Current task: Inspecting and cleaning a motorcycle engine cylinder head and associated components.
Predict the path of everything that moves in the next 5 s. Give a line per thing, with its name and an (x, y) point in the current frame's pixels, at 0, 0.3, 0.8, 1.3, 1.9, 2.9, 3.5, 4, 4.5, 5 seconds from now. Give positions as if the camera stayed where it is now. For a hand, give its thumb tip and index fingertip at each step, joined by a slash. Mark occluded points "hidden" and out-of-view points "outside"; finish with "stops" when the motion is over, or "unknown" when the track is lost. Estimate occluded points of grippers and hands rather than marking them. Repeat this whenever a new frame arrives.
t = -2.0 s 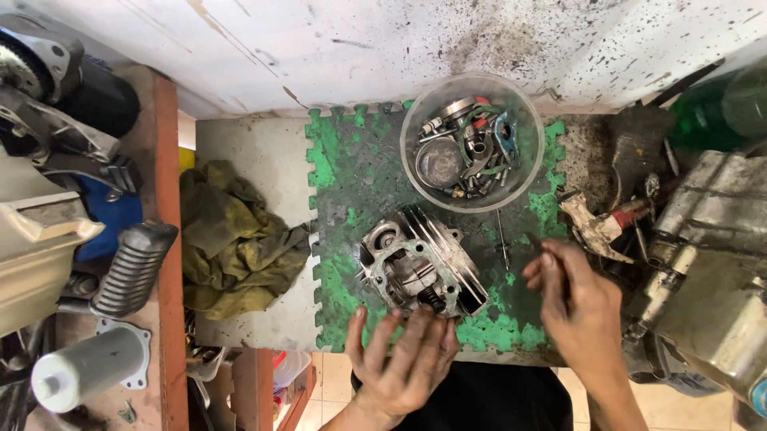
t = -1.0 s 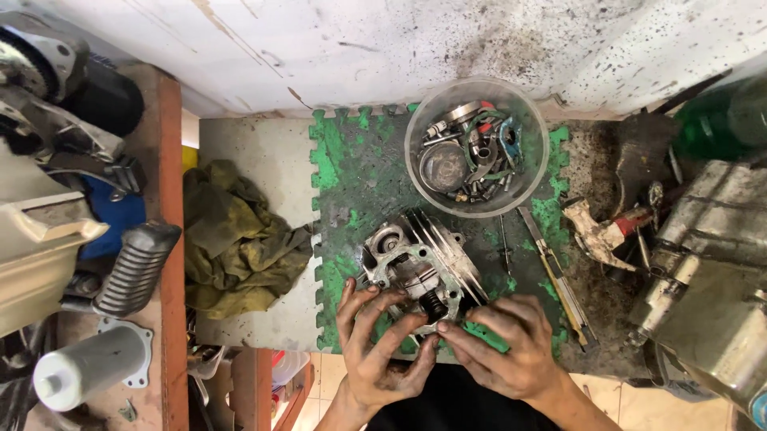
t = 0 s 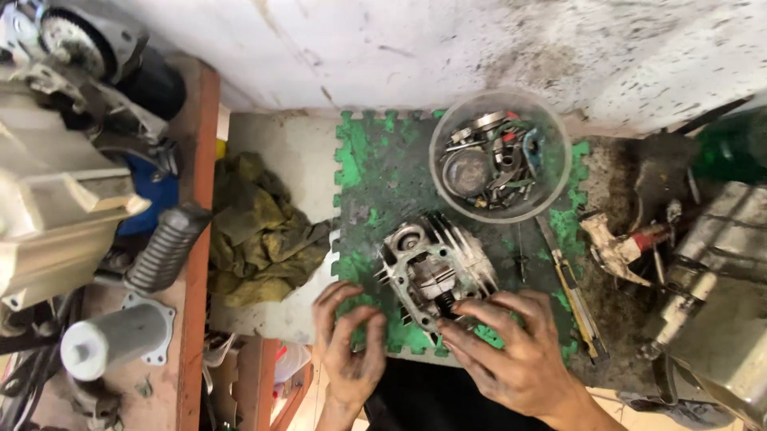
finned metal cylinder head: (436, 273) (435, 276) (438, 274) (434, 275) (434, 274) (435, 276) (436, 279) (438, 278) (433, 275) (441, 288)
left hand: (376, 315)/(372, 313) (406, 320)/(396, 309) (399, 299)/(388, 282) (392, 291)/(387, 286) (387, 281)/(384, 283) (395, 288)/(388, 277) (398, 276)/(386, 257) (358, 280)/(352, 256) (388, 302)/(373, 262) (390, 320)/(394, 298)
right hand: (454, 347)/(444, 326) (472, 331)/(474, 297) (467, 326)/(468, 280) (465, 327)/(466, 283) (465, 326)/(465, 282) (467, 324)/(468, 280) (445, 311)/(451, 255) (499, 293)/(507, 268) (448, 281)/(469, 212) (489, 280)/(494, 242)

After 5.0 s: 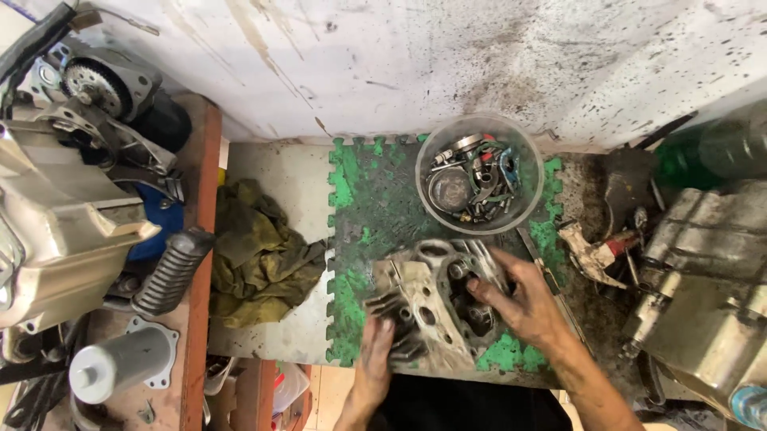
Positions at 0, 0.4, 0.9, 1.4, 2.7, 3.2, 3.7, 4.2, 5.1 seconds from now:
finned metal cylinder head: (434, 302) (444, 322) (433, 312) (434, 309) (309, 356) (395, 341) (290, 389) (324, 368) (445, 296)
olive green rag: (262, 256) (262, 256) (262, 256) (262, 256) (262, 256) (262, 256) (260, 266) (343, 266) (364, 253)
left hand: (386, 337)/(389, 315) (392, 357)/(393, 300) (410, 341)/(388, 294) (426, 346)/(367, 287) (349, 387)/(349, 358) (334, 367)/(336, 345) (317, 407)/(325, 383) unknown
right hand: (478, 291)/(481, 255) (494, 296)/(481, 267) (486, 313)/(485, 256) (451, 333)/(480, 244) (463, 351)/(458, 327) (437, 292)/(431, 268) (325, 303)/(311, 275) (434, 301)/(438, 269) (465, 330)/(490, 258)

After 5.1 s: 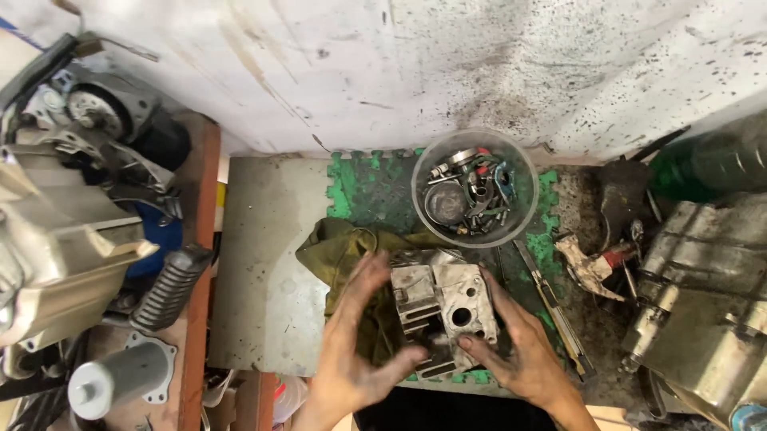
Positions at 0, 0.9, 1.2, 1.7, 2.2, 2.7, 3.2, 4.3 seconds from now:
yellow utility knife: (554, 311) (554, 311) (554, 311) (528, 276) (527, 340) (522, 344) (515, 361) (543, 363)
left hand: (422, 337)/(385, 265) (420, 305)/(417, 269) (383, 301)/(381, 281) (464, 357)/(417, 283) (450, 361)/(431, 292) (452, 360)/(430, 296) (457, 346)/(428, 311) (460, 354)/(436, 302)
right hand: (462, 344)/(488, 271) (453, 298)/(456, 251) (506, 330)/(512, 306) (535, 310)/(543, 273) (508, 324)/(505, 307) (490, 328)/(490, 316) (506, 355)/(512, 343) (516, 354)/(515, 336)

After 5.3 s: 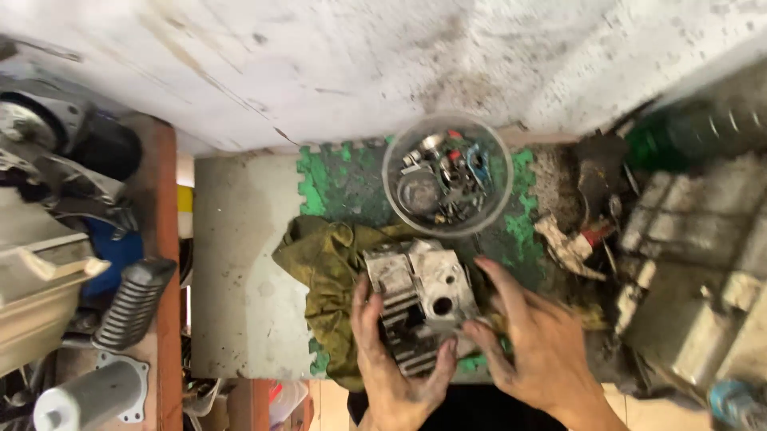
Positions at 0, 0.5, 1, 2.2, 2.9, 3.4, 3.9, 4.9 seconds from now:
yellow utility knife: (539, 318) (517, 364) (518, 363) (520, 366) (516, 357) stops
left hand: (447, 345)/(374, 296) (446, 355)/(370, 296) (443, 349)/(375, 295) (440, 347)/(374, 303) (440, 349)/(375, 299) (438, 347)/(373, 302) (433, 338)/(374, 301) (426, 351)/(417, 283)
right hand: (466, 325)/(480, 258) (475, 354)/(484, 298) (469, 355)/(482, 301) (468, 355)/(484, 308) (465, 353)/(483, 310) (466, 354)/(488, 317) (468, 348)/(489, 318) (467, 353)/(483, 317)

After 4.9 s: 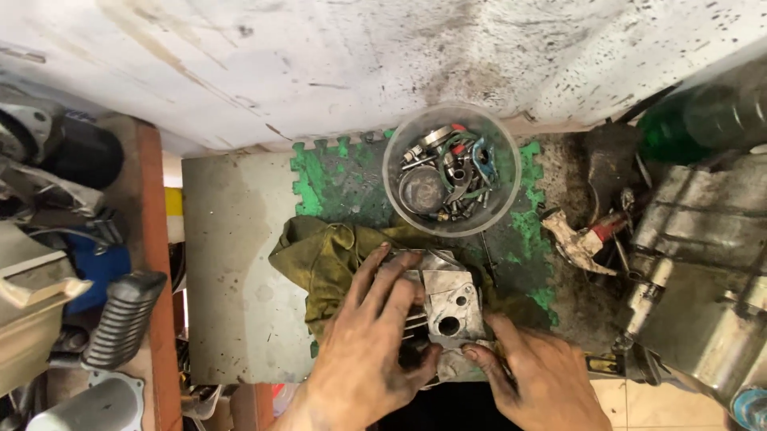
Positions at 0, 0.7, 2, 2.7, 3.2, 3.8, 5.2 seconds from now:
yellow utility knife: (525, 352) (531, 357) (528, 352) (521, 358) (568, 323) (517, 401) (523, 393)
left hand: (432, 356)/(421, 286) (433, 347)/(420, 295) (429, 343)/(420, 293) (443, 315)/(422, 292) (444, 300)/(424, 288) (454, 380)/(435, 307) (458, 360)/(439, 319)
right hand: (473, 352)/(489, 313) (473, 348)/(489, 311) (474, 347)/(491, 312) (475, 333)/(487, 311) (535, 297)/(535, 274) (480, 382)/(490, 324) (485, 372)/(493, 328)

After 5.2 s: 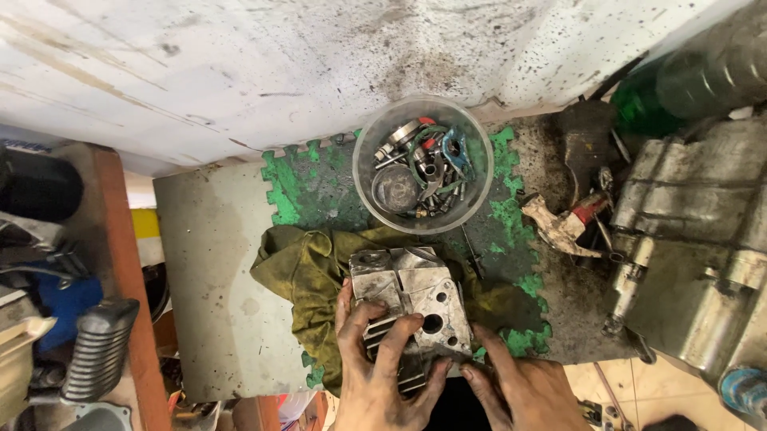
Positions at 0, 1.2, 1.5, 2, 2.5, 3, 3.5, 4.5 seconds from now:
yellow utility knife: (515, 383) (517, 381) (512, 381) (513, 383) (511, 375) (508, 372) (507, 372) (528, 324)
left hand: (444, 359)/(418, 321) (450, 349)/(414, 319) (446, 349)/(411, 319) (446, 348)/(409, 319) (446, 343)/(412, 322) (443, 344)/(411, 322) (443, 342)/(411, 321) (481, 400)/(465, 367)
right hand: (476, 366)/(482, 320) (478, 361)/(476, 318) (477, 359)/(474, 314) (478, 357)/(480, 314) (472, 355)/(474, 322) (470, 355)/(477, 326) (473, 352)/(478, 326) (499, 306)/(497, 279)

